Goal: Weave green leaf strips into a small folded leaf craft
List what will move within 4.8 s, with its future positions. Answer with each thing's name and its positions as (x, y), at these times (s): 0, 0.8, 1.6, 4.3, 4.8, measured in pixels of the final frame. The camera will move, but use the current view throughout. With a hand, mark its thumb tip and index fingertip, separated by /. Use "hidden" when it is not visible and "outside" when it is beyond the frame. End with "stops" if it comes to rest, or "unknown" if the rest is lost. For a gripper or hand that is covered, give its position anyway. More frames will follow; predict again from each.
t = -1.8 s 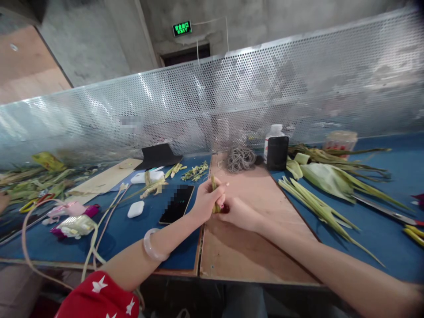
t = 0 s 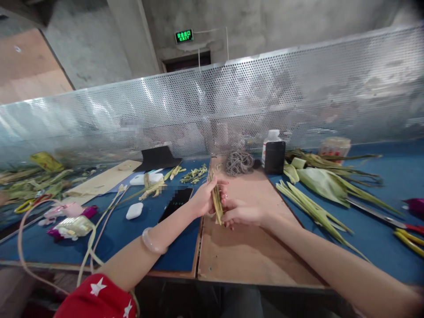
folded bundle of green leaf strips: (217, 203) (213, 190) (211, 192) (267, 202) (286, 223)
yellow and red scissors: (394, 224) (394, 224) (394, 224) outside (387, 287)
single yellow-green leaf strip: hidden hidden hidden (285, 161) (302, 167)
left hand: (217, 176)/(226, 183) (209, 172)/(218, 178) (204, 172)/(211, 174) (292, 178)/(277, 184) (313, 187)/(298, 198)
right hand: (223, 223)/(216, 218) (219, 207)/(227, 214) (218, 212)/(220, 205) (395, 214)/(418, 234) (346, 268)/(341, 274)

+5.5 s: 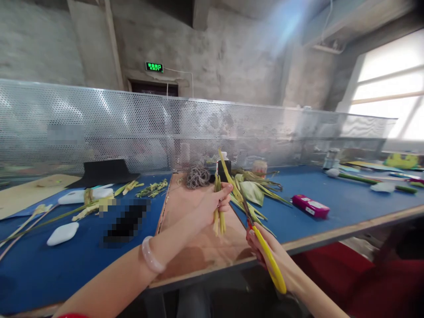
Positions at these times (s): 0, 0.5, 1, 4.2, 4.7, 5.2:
folded bundle of green leaf strips: (219, 208) (219, 208) (220, 210) (216, 213) (212, 212) (213, 216)
yellow and red scissors: (253, 229) (255, 237) (254, 239) (298, 214) (294, 218) (291, 221)
single yellow-green leaf strip: (229, 178) (234, 180) (238, 184) (233, 190) (230, 191) (232, 194)
left hand: (236, 189)/(229, 193) (237, 192)/(235, 194) (241, 196)/(236, 198) (233, 200)/(228, 201) (231, 204)/(227, 200) (234, 210)/(227, 205)
right hand: (248, 235)/(249, 242) (250, 239)/(254, 255) (250, 240)/(253, 255) (291, 217)/(304, 231) unknown

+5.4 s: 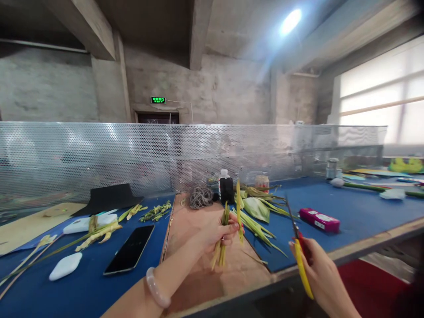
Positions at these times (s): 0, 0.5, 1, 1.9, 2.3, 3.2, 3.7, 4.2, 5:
folded bundle of green leaf strips: (222, 238) (226, 242) (218, 229) (216, 231) (221, 240) (218, 226) (201, 193) (203, 199) (205, 199)
yellow and red scissors: (297, 238) (274, 229) (262, 245) (296, 248) (253, 196) (248, 197) (238, 219) (233, 225) (231, 226)
single yellow-green leaf strip: (239, 212) (247, 220) (227, 201) (226, 202) (237, 212) (231, 203) (212, 168) (213, 172) (218, 177)
left hand: (241, 229)/(234, 224) (247, 238)/(240, 233) (230, 214)/(225, 214) (226, 214)/(226, 211) (237, 225)/(237, 222) (234, 214)/(231, 216) (219, 181)/(212, 184) (221, 184)/(215, 188) (221, 189)/(221, 194)
right hand: (291, 245)/(294, 247) (256, 234)/(259, 234) (259, 252)/(261, 251) (285, 252)/(290, 252) (239, 202)/(246, 203) (240, 201)/(247, 206) (229, 224)/(237, 229) (225, 224)/(228, 228) (223, 226)/(222, 230)

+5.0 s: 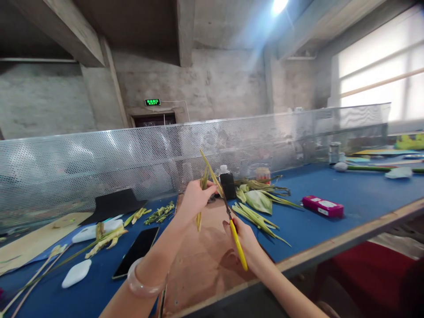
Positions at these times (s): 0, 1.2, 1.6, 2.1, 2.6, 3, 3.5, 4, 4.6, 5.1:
folded bundle of green leaf strips: (202, 198) (210, 190) (210, 191) (213, 192) (212, 193) (212, 195) (212, 194) (209, 198) stops
single yellow-green leaf strip: (213, 175) (216, 173) (215, 173) (216, 175) (215, 177) (216, 175) (217, 176) (214, 182) (219, 180) (219, 182)
left hand: (217, 187)/(218, 191) (219, 186)/(220, 195) (218, 186)/(219, 194) (217, 190)/(216, 197) (216, 191)/(215, 197) (216, 193)/(217, 199) (217, 193)/(219, 198) (215, 196)/(218, 200) (217, 196)/(218, 203) (218, 198)/(220, 204)
right hand: (223, 222)/(224, 227) (223, 227)/(226, 234) (221, 231)/(223, 237) (221, 228)/(221, 235) (220, 226)/(223, 235) (220, 226)/(222, 235) stops

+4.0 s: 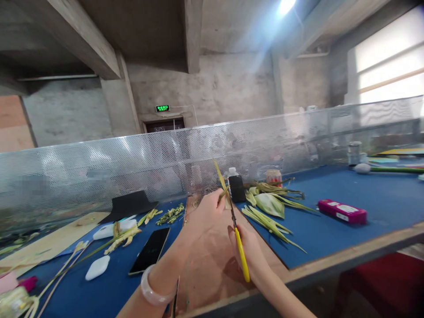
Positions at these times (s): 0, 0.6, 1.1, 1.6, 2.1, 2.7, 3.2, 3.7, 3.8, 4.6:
folded bundle of green leaf strips: (219, 200) (221, 200) (221, 202) (223, 206) (221, 204) (221, 201) (224, 204) (226, 207) (226, 207) (230, 211)
single yellow-green leaf strip: (223, 184) (228, 181) (228, 183) (230, 188) (228, 189) (228, 188) (230, 188) (233, 192) (234, 193) (237, 195)
left hand: (225, 197)/(228, 201) (227, 198)/(228, 204) (228, 199)/(230, 205) (230, 201)/(233, 208) (231, 201)/(228, 211) (225, 201)/(225, 207) (228, 202)/(227, 208) (231, 204)/(232, 210) (232, 205)/(233, 210) (235, 209)/(237, 216)

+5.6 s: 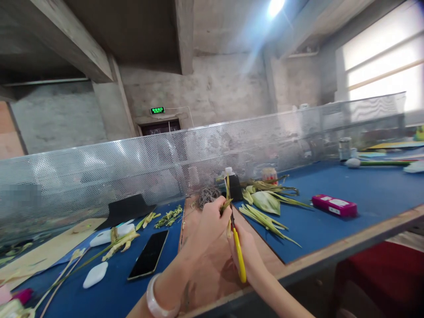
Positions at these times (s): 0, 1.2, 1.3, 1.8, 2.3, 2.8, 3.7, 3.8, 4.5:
folded bundle of green leaf strips: (223, 208) (224, 211) (222, 211) (224, 213) (218, 212) (225, 221) (214, 206) (213, 206) (220, 210)
yellow and red scissors: (234, 228) (235, 227) (235, 226) (235, 226) (243, 223) (256, 203) (236, 224) stops
single yellow-green leaf strip: (229, 200) (231, 205) (231, 205) (232, 208) (228, 210) (235, 223) (220, 209) (219, 208) (226, 215)
left hand: (226, 206)/(225, 214) (230, 209)/(227, 217) (230, 208)/(225, 217) (231, 211)/(224, 220) (228, 208)/(223, 219) (233, 220)/(230, 230) (220, 202)/(216, 211) (219, 203)/(215, 212) (224, 208)/(221, 215)
right hand: (228, 232)/(225, 233) (230, 231)/(226, 232) (228, 229)/(227, 232) (228, 228)/(225, 231) (235, 222)/(234, 231) (240, 205)/(243, 217) (230, 231)/(232, 230) (227, 232)/(229, 231) (227, 230)/(229, 233)

